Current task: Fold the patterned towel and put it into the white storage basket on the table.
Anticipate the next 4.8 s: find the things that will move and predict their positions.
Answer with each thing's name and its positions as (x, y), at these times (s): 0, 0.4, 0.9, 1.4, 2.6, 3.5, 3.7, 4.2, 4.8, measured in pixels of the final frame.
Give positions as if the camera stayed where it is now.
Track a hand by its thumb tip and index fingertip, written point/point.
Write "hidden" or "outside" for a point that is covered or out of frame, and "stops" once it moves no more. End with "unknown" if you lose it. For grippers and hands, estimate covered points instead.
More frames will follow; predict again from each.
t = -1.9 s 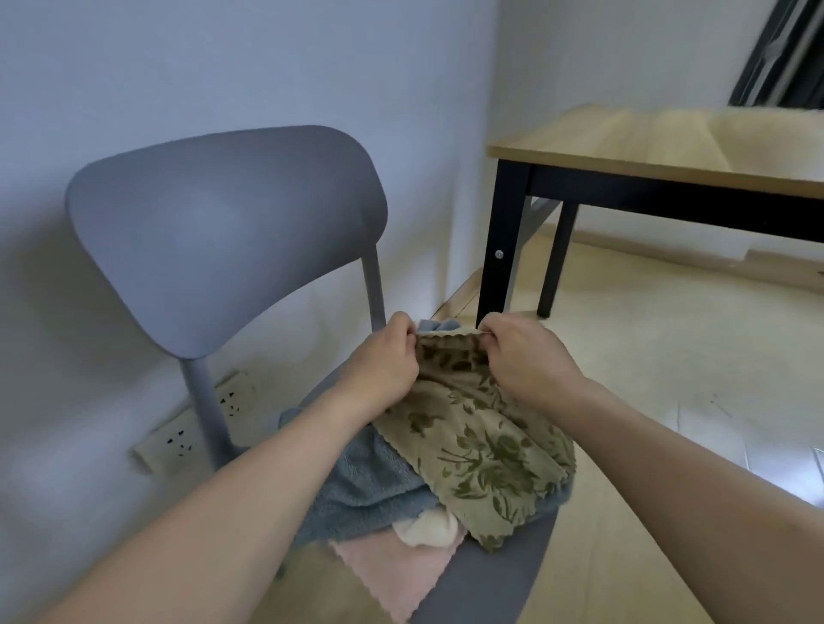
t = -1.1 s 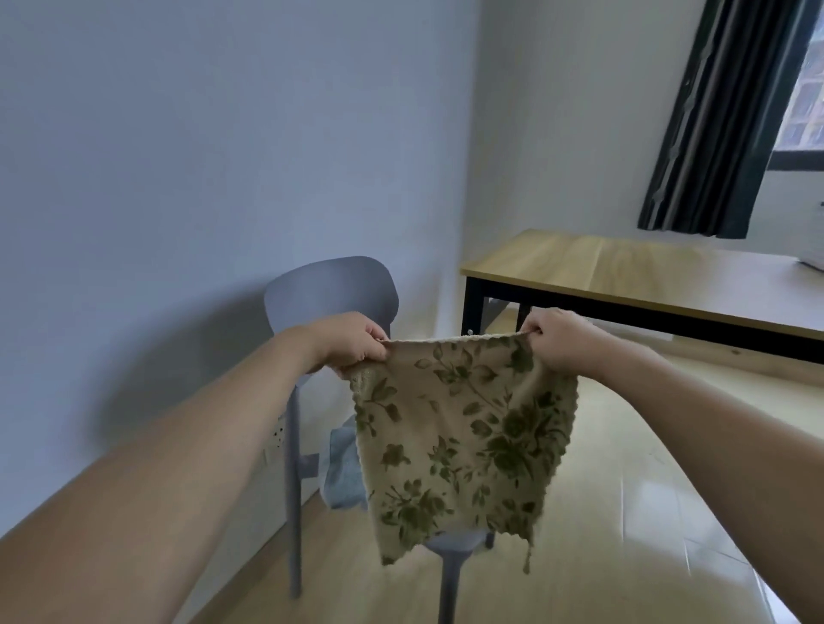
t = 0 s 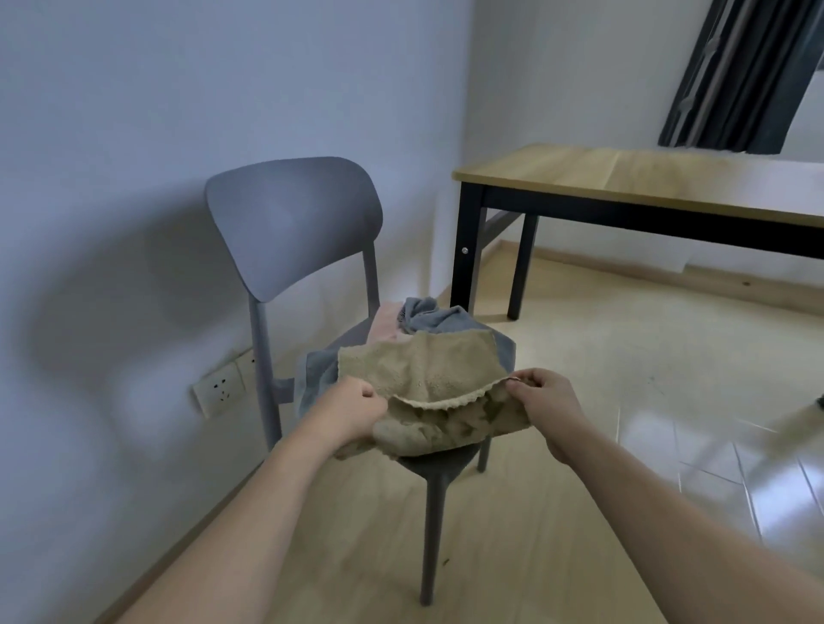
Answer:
green floral patterned towel: (431, 392) (423, 376) (427, 369) (459, 443) (457, 447) (442, 447) (423, 445) (440, 448) (440, 449)
left hand: (374, 404)/(363, 409) (364, 343)/(353, 350) (372, 334)/(367, 340) (364, 382)/(346, 416) (367, 409)/(371, 407) (399, 369)/(381, 378) (400, 358)/(378, 374) (417, 392)/(431, 384) (432, 393)/(427, 372)
right hand: (509, 380)/(503, 385) (478, 320)/(474, 326) (490, 316)/(487, 319) (542, 379)/(545, 387) (567, 398)/(563, 406) (519, 386)/(501, 405) (502, 388)/(490, 403) (489, 414)/(476, 406) (446, 404)/(450, 395)

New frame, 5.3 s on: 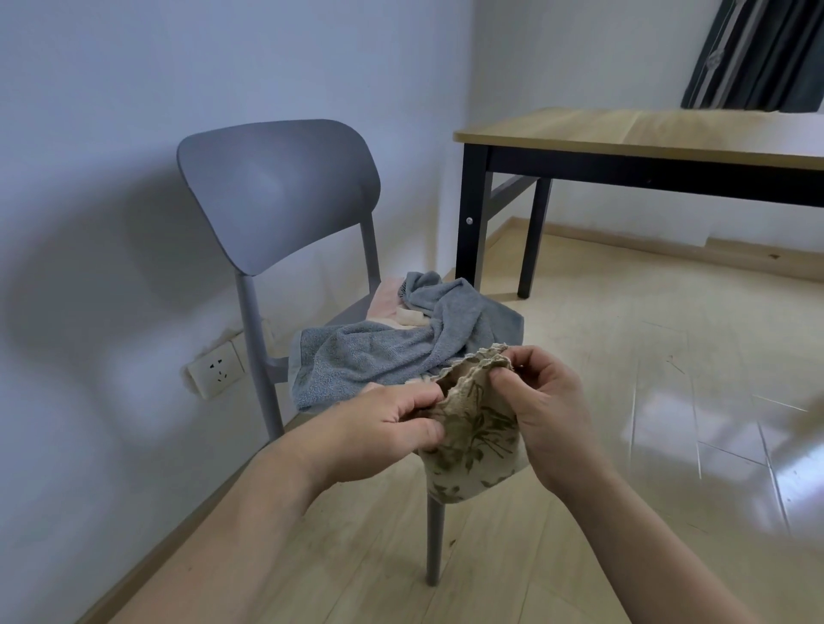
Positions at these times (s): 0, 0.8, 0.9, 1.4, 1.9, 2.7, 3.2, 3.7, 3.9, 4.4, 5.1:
green floral patterned towel: (472, 431) (453, 404) (455, 398) (453, 432) (441, 432) (450, 440) (471, 436) (476, 413) (482, 404) (463, 380) (450, 390)
left hand: (447, 428)/(435, 435) (418, 364)/(406, 365) (414, 365)/(394, 366) (432, 396)/(425, 385) (419, 365)/(423, 368) (433, 369)/(434, 385) (431, 408)/(423, 418) (430, 381)/(471, 395) (447, 411)/(474, 405) (408, 377)/(415, 356) (388, 390)/(404, 382)
right hand: (489, 368)/(488, 369) (500, 361)/(483, 359) (502, 362)/(486, 361) (514, 372)/(493, 375) (477, 371)/(464, 392) (475, 376)/(460, 384) (493, 361)/(480, 374) (492, 357)/(469, 361) (502, 359)/(478, 362) (516, 372)/(502, 356) (484, 388)/(477, 365)

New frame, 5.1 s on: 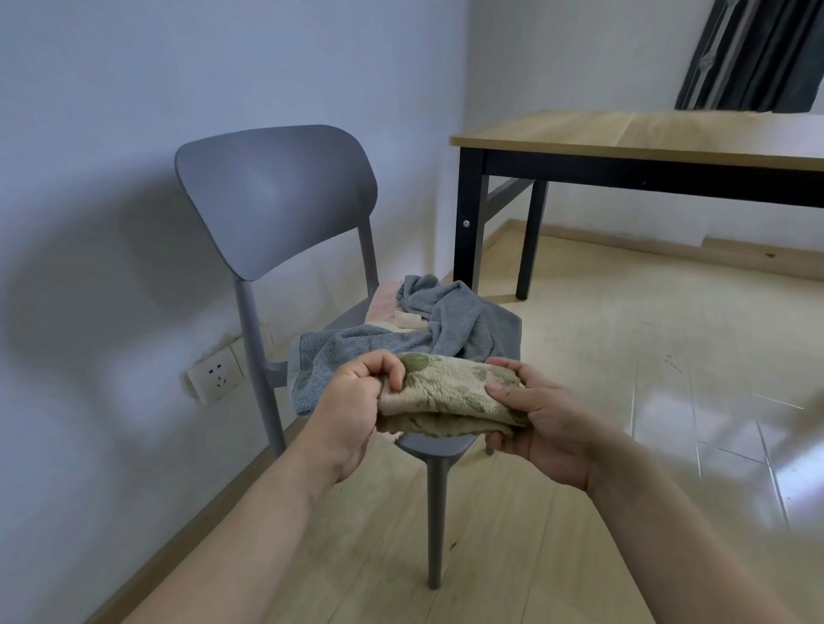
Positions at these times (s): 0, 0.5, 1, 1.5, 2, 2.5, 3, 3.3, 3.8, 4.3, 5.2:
green floral patterned towel: (448, 392) (448, 389) (440, 388) (437, 396) (453, 406) (459, 279) (495, 64) outside outside outside outside
left hand: (386, 394)/(402, 385) (400, 361)/(406, 375) (383, 370)/(404, 366) (380, 391)/(387, 399) (433, 379)/(426, 358) (448, 268)/(437, 266) (461, 46)/(458, 59) outside outside outside outside
right hand: (482, 390)/(474, 367) (482, 394)/(486, 353) (472, 388)/(468, 380) (463, 409)/(462, 389) (482, 365)/(470, 366) (485, 245)/(473, 251) (533, 29)/(518, 34) outside outside outside outside

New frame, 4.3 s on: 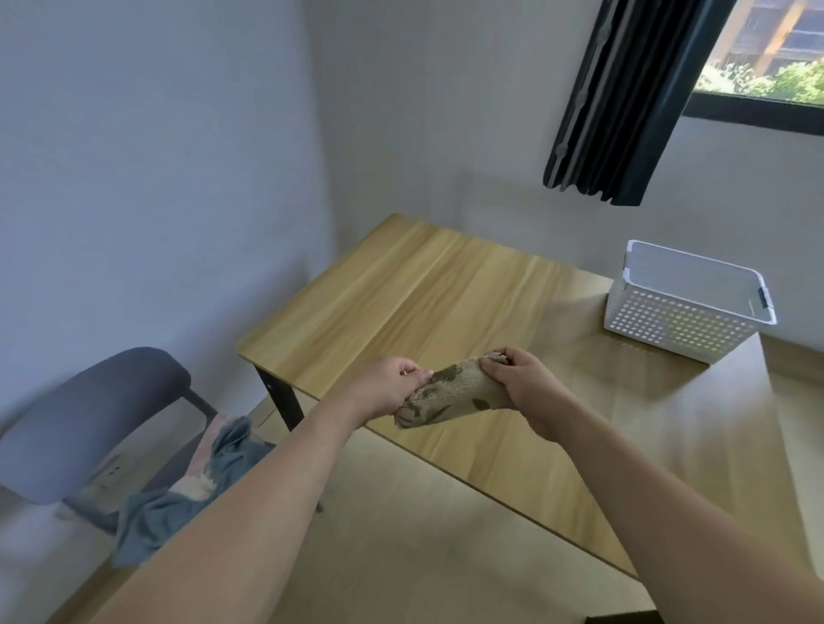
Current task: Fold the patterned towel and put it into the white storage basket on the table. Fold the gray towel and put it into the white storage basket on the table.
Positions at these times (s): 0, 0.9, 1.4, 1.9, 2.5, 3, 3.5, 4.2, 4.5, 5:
green floral patterned towel: (453, 392) (808, 367) outside (708, 277) (672, 319) (687, 307) (787, 285) hidden hidden hidden
left hand: (436, 370)/(431, 387) (777, 350)/(785, 354) outside (700, 282)/(701, 290) (665, 318)/(666, 321) (679, 301)/(674, 306) (750, 264)/(727, 250) (703, 329)/(662, 306) (605, 382)/(564, 346) (262, 474)/(246, 433)
right hand: (478, 358)/(476, 364) (803, 333)/(795, 330) outside (707, 257)/(693, 261) (668, 297)/(656, 300) (683, 286)/(667, 284) (788, 260)/(763, 243) (795, 336)/(760, 303) (723, 387)/(691, 343) (412, 440)/(398, 390)

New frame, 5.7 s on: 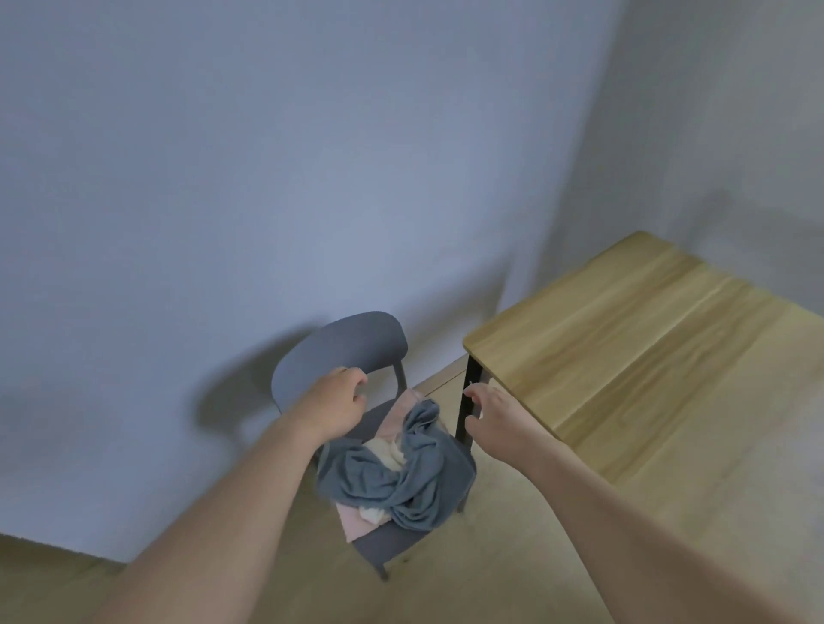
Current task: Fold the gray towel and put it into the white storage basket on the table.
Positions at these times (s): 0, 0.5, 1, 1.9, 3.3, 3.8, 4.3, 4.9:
gray towel: (402, 479) (402, 479) (405, 483) (347, 531) (211, 603) outside outside outside
left hand: (360, 388)/(365, 375) (358, 419)/(366, 415) (416, 418)/(410, 421) (359, 439)/(361, 449) (222, 491)/(234, 500) (207, 502)/(184, 509) (136, 499)/(153, 512) (8, 550)/(34, 545)
right hand: (470, 413)/(466, 387) (417, 432)/(420, 417) (426, 437)/(427, 440) (398, 471)/(398, 444) (372, 485)/(370, 491) (321, 480)/(320, 486) (215, 504)/(205, 481) (149, 498)/(148, 508)

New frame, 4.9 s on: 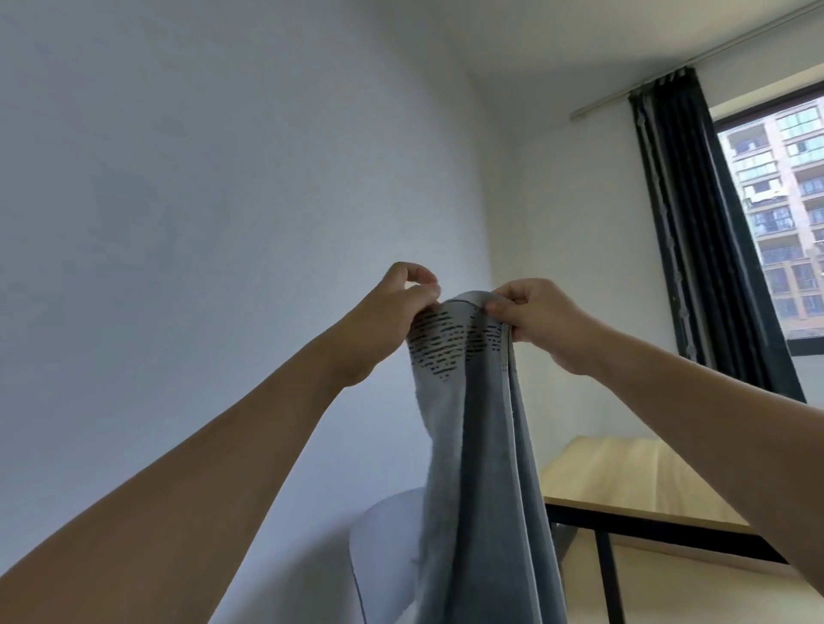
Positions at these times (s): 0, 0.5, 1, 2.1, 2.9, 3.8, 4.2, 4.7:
gray towel: (479, 482) (539, 415) (517, 391) (503, 429) outside outside outside outside
left hand: (434, 287)/(445, 290) (441, 240)/(451, 258) (464, 170)/(436, 203) (443, 301)/(451, 298) outside outside outside outside
right hand: (484, 303)/(483, 313) (512, 210)/(496, 209) (552, 182)/(576, 195) (543, 297)/(532, 289) outside outside outside outside

